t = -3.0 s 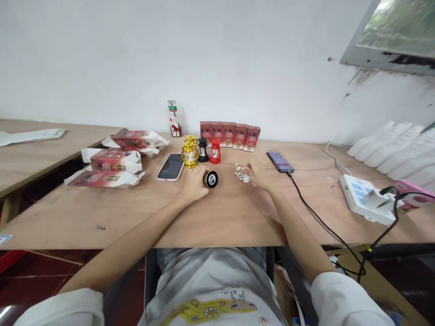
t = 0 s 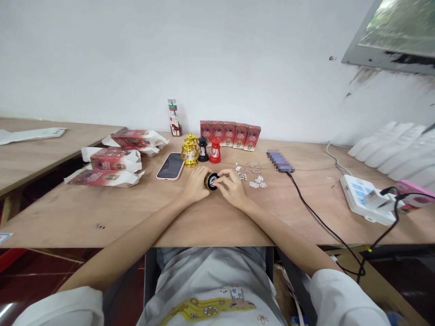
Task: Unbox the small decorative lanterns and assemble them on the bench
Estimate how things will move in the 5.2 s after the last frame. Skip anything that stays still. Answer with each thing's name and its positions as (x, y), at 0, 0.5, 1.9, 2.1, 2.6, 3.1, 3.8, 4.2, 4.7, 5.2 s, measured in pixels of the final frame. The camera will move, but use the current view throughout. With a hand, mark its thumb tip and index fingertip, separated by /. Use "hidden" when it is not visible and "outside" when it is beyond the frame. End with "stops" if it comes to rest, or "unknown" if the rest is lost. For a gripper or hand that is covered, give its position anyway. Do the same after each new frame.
left hand: (210, 185)/(212, 177) (202, 181)/(207, 173) stops
right hand: (215, 182)/(214, 185) (220, 180)/(222, 178) (237, 173)/(237, 170) (245, 172)/(244, 170) (242, 177)/(245, 175) (245, 175)/(243, 171) (242, 174)/(244, 173) (246, 173)/(244, 169) (243, 175)/(245, 174) (243, 168)/(244, 174)

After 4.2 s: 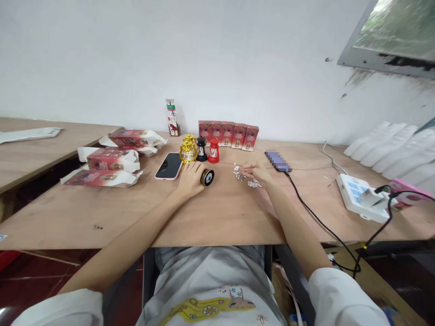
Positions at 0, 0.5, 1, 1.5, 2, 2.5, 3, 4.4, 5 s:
left hand: (201, 179)/(207, 172) (202, 179)/(207, 172) (202, 179)/(207, 172) (201, 181)/(207, 173) (201, 181)/(206, 174) (201, 181)/(206, 174) (201, 181)/(207, 174) (207, 176)/(214, 175) (211, 182)/(225, 182)
right hand: (244, 173)/(242, 169) (241, 175)/(243, 174) (241, 168)/(243, 174) (231, 175)/(237, 171) (232, 173)/(235, 169) (229, 174)/(233, 171) (232, 175)/(233, 170) (215, 181)/(212, 173) (211, 195)/(206, 176)

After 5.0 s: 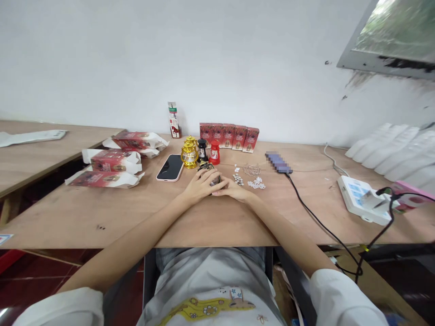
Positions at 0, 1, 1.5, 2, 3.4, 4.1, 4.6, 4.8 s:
bronze lantern with black base: (209, 173) (205, 158) (202, 153) stops
red lantern box: (251, 140) (251, 140) (251, 139) (251, 141) (215, 176) (216, 178) (220, 176) (226, 173)
left hand: (212, 183)/(225, 183) (208, 183)/(211, 174) (210, 184)/(212, 174) (212, 187)/(213, 176) (205, 170)/(203, 165) (201, 167)/(203, 166) (192, 161)/(198, 171) (191, 158)/(197, 164)
right hand: (212, 196)/(207, 178) (211, 174)/(210, 163) (251, 142)/(254, 128) (252, 144)/(257, 129) (224, 179)/(229, 170) (231, 173)/(228, 168) (236, 169)/(228, 174) (240, 165)/(230, 172)

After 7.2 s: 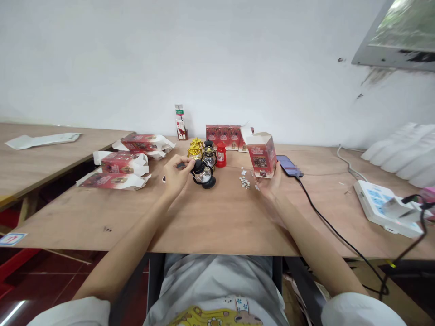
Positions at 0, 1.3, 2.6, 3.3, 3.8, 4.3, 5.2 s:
red lantern box: (262, 155) (247, 170) (246, 164) (245, 165) (217, 184) (116, 163) (113, 165)
black lantern: (203, 174) (210, 175) (210, 175) (210, 175) (210, 175) (210, 175) (216, 180)
left hand: (194, 161)/(194, 163) (228, 195)/(230, 174) (225, 196)/(230, 190) (217, 189)/(230, 185) (216, 197)/(229, 197) (114, 169)/(124, 156) (219, 181)/(218, 164)
right hand: (278, 161)/(263, 162) (239, 189)/(231, 177) (241, 179)/(238, 175) (247, 179)/(241, 177) (238, 185)/(232, 190) (236, 184)/(230, 196) (220, 198)/(226, 177)

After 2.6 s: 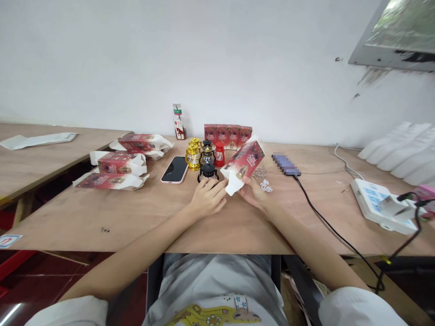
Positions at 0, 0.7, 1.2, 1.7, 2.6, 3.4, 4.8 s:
red lantern box: (244, 163) (243, 165) (215, 184) (113, 163) (110, 165) stops
black lantern: (207, 174) (207, 174) (207, 174) (207, 174) (215, 180) (230, 174) (219, 189)
thin wire lantern handle: hidden hidden hidden hidden hidden (209, 166) (199, 185)
left hand: (224, 195)/(229, 189) (216, 189)/(228, 185) (214, 197)/(228, 196) (111, 169)/(122, 156) (218, 180)/(217, 163) (210, 169)/(209, 171) (209, 173)/(200, 181)
right hand: (239, 178)/(236, 174) (246, 178)/(239, 176) (237, 184)/(230, 189) (234, 183)/(229, 195) (219, 198)/(224, 177) (231, 179)/(237, 176) (225, 187)/(227, 184)

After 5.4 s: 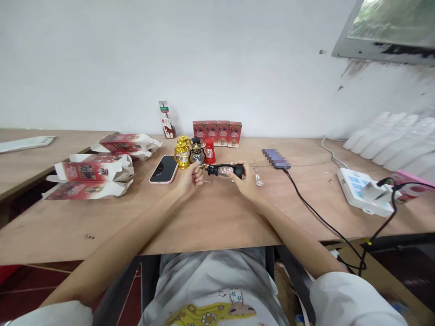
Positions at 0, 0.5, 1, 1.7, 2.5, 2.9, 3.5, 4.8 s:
black lantern: (226, 171) (247, 159) (277, 152) (245, 155) (230, 168) (229, 174) (230, 176) (255, 164)
thin wire lantern handle: (203, 176) (227, 157) (244, 158) hidden hidden hidden hidden hidden
left hand: (203, 158)/(192, 173) (227, 147)/(213, 150) (247, 152)/(240, 160) (238, 175)/(234, 161) (219, 179)/(215, 177) (218, 180)/(217, 180) (219, 182)/(219, 184) (235, 166)/(237, 163)
right hand: (228, 172)/(234, 166) (250, 156)/(254, 156) (286, 149)/(278, 152) (249, 155)/(246, 159) (229, 166)/(227, 169) (231, 166)/(228, 170) (232, 165)/(231, 170) (267, 154)/(260, 161)

